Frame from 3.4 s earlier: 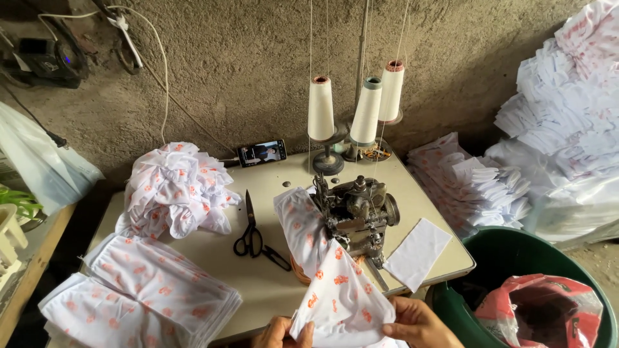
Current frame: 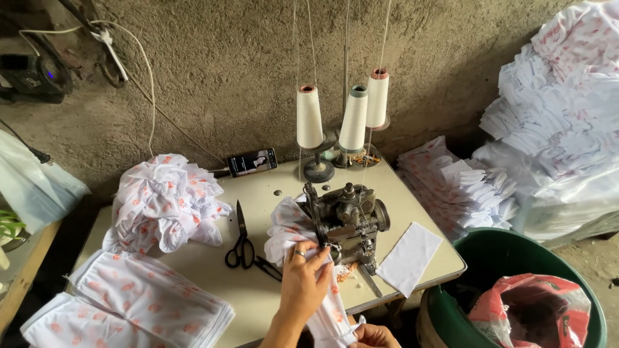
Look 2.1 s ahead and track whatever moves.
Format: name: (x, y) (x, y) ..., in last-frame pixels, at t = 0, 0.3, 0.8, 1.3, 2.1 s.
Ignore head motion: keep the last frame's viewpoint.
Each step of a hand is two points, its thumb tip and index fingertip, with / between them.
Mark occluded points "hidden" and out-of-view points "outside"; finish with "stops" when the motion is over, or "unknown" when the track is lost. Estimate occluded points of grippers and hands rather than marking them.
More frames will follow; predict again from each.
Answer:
white garment with orange print: (311, 269) (303, 256) (300, 253) (307, 253) (294, 232)
left hand: (331, 265)/(328, 246) (332, 269)/(325, 252) (332, 272)/(324, 251) (290, 228)/(292, 211) (276, 189)/(275, 195)
right hand: (348, 344)/(348, 341) (343, 334)/(340, 324) (338, 308)/(346, 298) (332, 283)/(331, 276) (324, 264)/(321, 249)

